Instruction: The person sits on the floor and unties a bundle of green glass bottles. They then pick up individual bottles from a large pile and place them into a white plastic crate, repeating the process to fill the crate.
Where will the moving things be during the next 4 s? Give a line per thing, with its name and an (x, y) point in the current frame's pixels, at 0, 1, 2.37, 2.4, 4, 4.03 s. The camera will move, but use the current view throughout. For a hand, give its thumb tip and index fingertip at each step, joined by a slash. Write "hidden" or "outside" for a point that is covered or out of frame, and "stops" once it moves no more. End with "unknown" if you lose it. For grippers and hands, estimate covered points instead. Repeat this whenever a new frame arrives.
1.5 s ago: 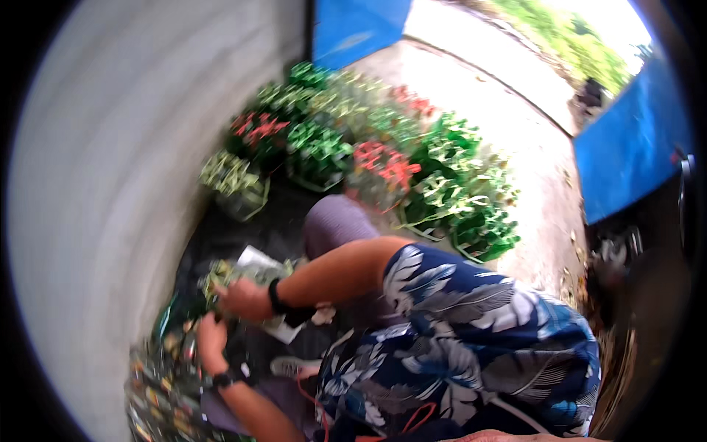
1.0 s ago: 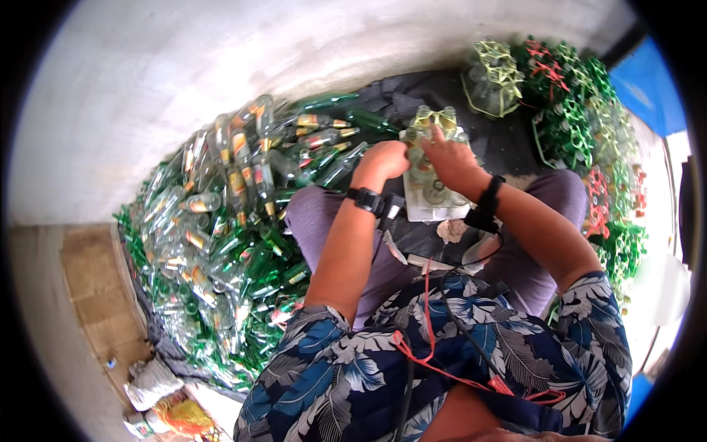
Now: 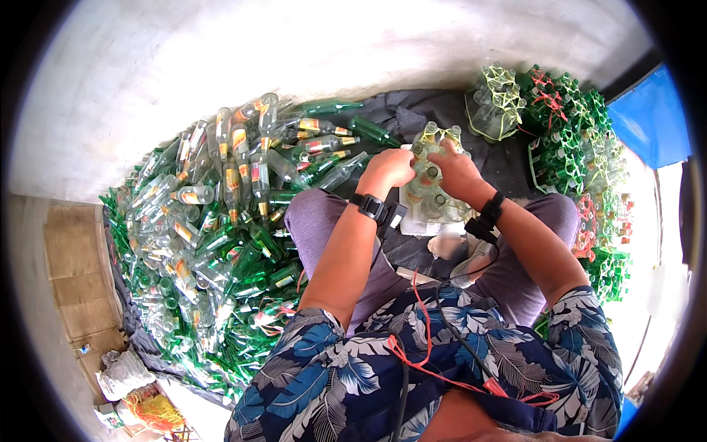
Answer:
bundle of clear glass bottles tied with yellow-green cord: (434, 177) (453, 182) (516, 161) stops
left hand: (409, 175)/(410, 166) (407, 166)/(403, 157) (415, 169)/(411, 159) (416, 170)/(411, 160) (366, 127)/(368, 121) (348, 129)/(350, 122)
right hand: (445, 176)/(431, 158) (472, 171)/(461, 161) (534, 156)/(529, 147) (532, 157)/(526, 147) (437, 197)/(432, 189) (439, 198)/(434, 189)

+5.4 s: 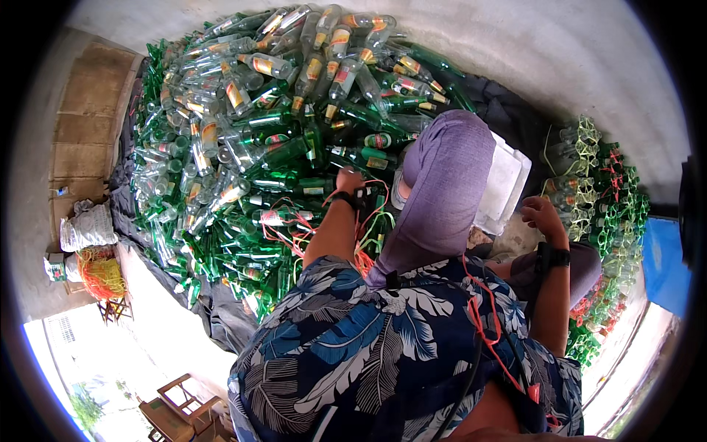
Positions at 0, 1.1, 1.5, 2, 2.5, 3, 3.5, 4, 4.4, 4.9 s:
green glass bottle: (320, 186) (356, 132) (443, 56) (532, 194) (513, 205) (507, 201) (500, 203) stops
left hand: (357, 175)/(350, 170) (349, 118)/(340, 116) (433, 31)/(420, 23) (546, 175)/(544, 167) (541, 199)/(541, 194) (534, 176)/(530, 171) (526, 171)/(525, 167) (514, 172)/(517, 168) (513, 169)/(516, 166) (530, 166)/(529, 163)
right hand: (524, 209)/(523, 205) (520, 195)/(518, 189) (529, 194)/(528, 186) (538, 199)/(542, 187) (517, 198)/(521, 189) (507, 197)/(512, 189) (498, 202)/(503, 193) (495, 208)/(498, 200) (495, 211)/(500, 195) (515, 215)/(522, 193)

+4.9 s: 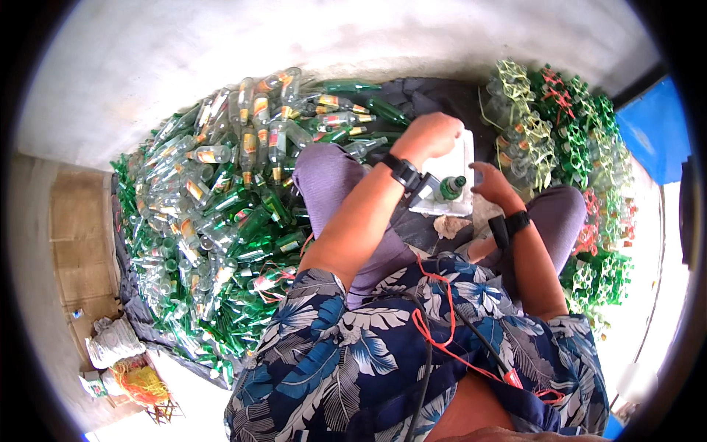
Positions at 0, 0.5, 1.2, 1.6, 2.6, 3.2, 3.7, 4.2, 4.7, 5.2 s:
green glass bottle: hidden hidden hidden hidden (320, 162) (305, 94) (445, 99) (458, 150) (450, 155) (449, 162)
left hand: (451, 139)/(450, 136) (319, 80)/(321, 76) (333, 199)/(333, 195) (338, 175)/(340, 165) (337, 159)/(335, 153) (301, 77)/(287, 74) (453, 80)/(446, 73) (470, 142)/(468, 127) (456, 150)/(454, 138) (452, 161)/(449, 150)
right hand: (471, 188)/(468, 165) (517, 137)/(510, 128) (521, 140)/(519, 135) (516, 144)/(514, 139) (505, 148)/(503, 146) (499, 144)/(496, 140) (502, 153)/(501, 148) (500, 152)/(498, 148) stops

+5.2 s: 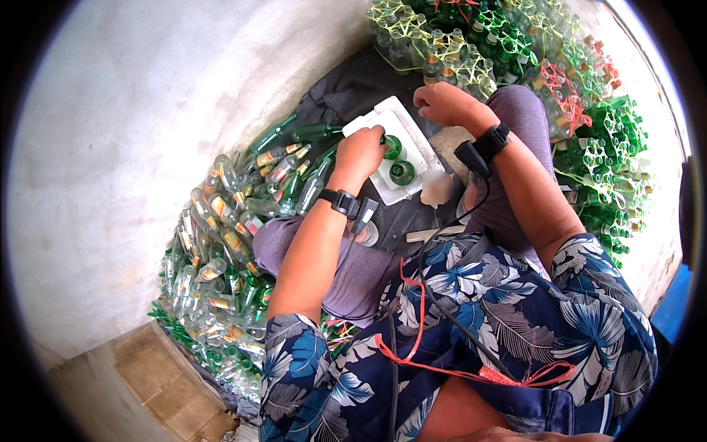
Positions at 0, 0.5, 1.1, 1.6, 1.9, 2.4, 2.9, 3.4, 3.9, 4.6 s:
left hand: (387, 148)/(378, 140) (389, 143)/(378, 139) (390, 145)/(380, 140) (391, 145)/(380, 142) (385, 150)/(381, 141) (290, 102)/(287, 91) (307, 245)/(306, 246) (369, 255)/(369, 255) (330, 225)/(328, 223) (325, 224)/(319, 222)
right hand: (426, 109)/(424, 107) (425, 113)/(423, 106) (427, 114)/(424, 105) (428, 116)/(425, 107) (429, 115)/(426, 108) (427, 115)/(423, 107) (428, 112)/(425, 106) (433, 113)/(432, 107) (437, 112)/(435, 108) (442, 119)/(440, 114)

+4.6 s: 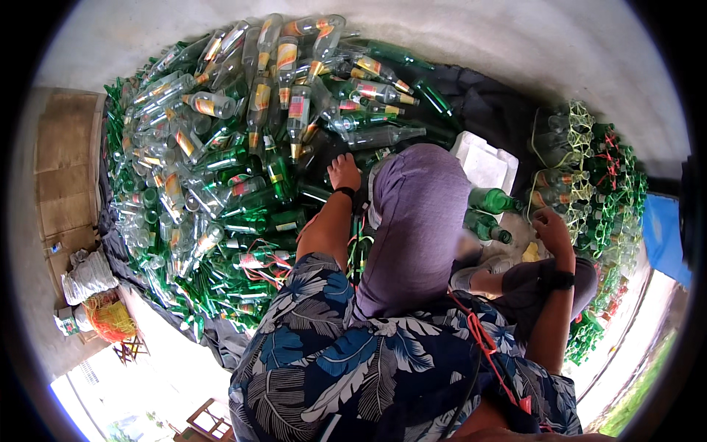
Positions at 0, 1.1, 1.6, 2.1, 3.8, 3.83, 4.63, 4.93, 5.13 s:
green glass bottle with label: (356, 161) (381, 44) hidden (571, 181) (518, 173) (519, 174) (510, 176) stops
left hand: (353, 167)/(350, 160) (387, 77)/(371, 47) unknown
right hand: (536, 223)/(536, 217) (539, 215)/(539, 207) (546, 212)/(546, 205) (558, 203)/(560, 186) (522, 158)/(527, 157) (521, 159)/(527, 158) (508, 168)/(514, 163) (509, 172)/(515, 163) (512, 172)/(517, 164)

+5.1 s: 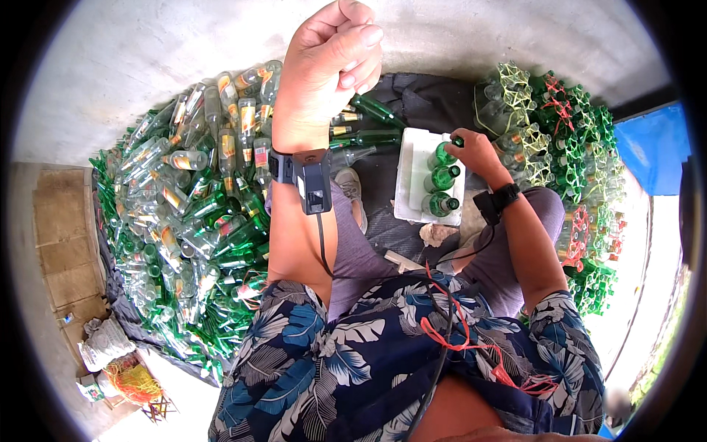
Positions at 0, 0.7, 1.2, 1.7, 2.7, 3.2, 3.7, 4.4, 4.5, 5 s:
green glass bottle: (374, 138) (374, 138) (374, 138) (374, 138) (374, 138) (380, 136) (379, 137) (377, 91) (372, 67) (447, 58)
left hand: (369, 31)/(369, 30) (369, 36)/(370, 26) (376, 33)/(381, 25) (379, 35)/(384, 30) (378, 140)/(375, 140) (377, 140)/(376, 140) (383, 137)/(384, 134) (382, 103)/(370, 89) (382, 75)/(370, 64) (432, 40)/(427, 37)
right hand: (448, 147)/(453, 139) (449, 147)/(454, 140) (449, 149)/(454, 138) (450, 149)/(453, 138) (475, 159)/(472, 141) (492, 156)/(492, 140) (495, 159)/(495, 145) (497, 151)/(498, 140) (498, 144)/(500, 134) (507, 110)/(488, 103)

